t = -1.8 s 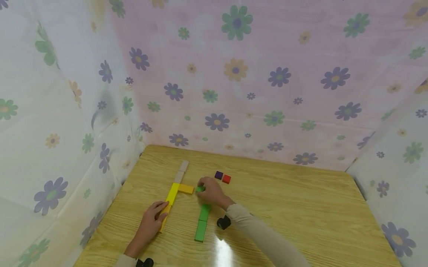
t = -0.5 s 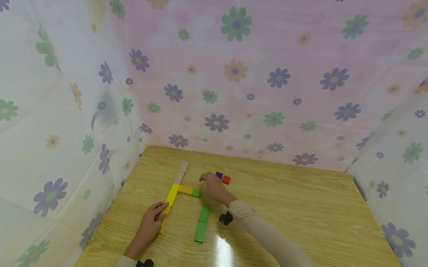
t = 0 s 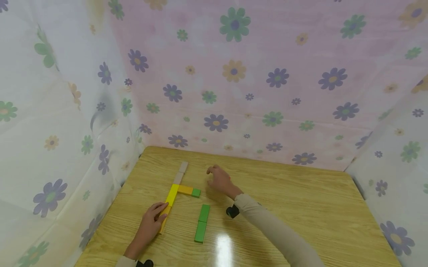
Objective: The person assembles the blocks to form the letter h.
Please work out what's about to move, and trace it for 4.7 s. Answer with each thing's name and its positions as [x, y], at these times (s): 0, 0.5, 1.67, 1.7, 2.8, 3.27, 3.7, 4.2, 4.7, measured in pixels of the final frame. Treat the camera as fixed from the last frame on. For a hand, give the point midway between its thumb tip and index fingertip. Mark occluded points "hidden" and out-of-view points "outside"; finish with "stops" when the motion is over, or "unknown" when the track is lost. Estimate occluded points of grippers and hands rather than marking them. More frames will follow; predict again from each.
dark purple cube: [218, 176] [218, 176] [218, 175] [217, 175] [211, 177] [209, 183] [208, 187] [206, 191] [205, 193]
right hand: [212, 178] [216, 175] [219, 175] [219, 175] [210, 179] [209, 185] [207, 190] [207, 194] [205, 196]

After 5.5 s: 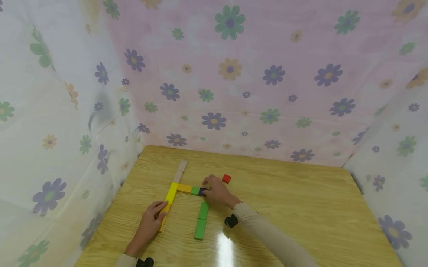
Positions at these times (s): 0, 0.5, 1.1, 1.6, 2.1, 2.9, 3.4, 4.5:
red cube: [227, 179] [226, 179] [226, 178] [225, 180] [220, 183] [212, 190] [208, 195] [206, 201]
right hand: [206, 189] [217, 178] [225, 179] [227, 182] [222, 185] [214, 192] [209, 198] [207, 205]

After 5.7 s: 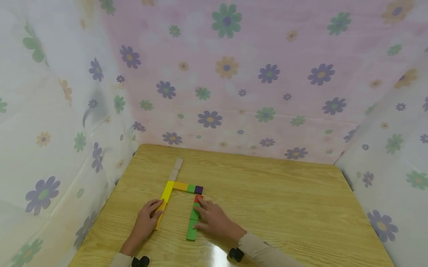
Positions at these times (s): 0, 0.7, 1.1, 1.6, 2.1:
right hand: [197, 217] [195, 215] [195, 214] [195, 214] [203, 207]

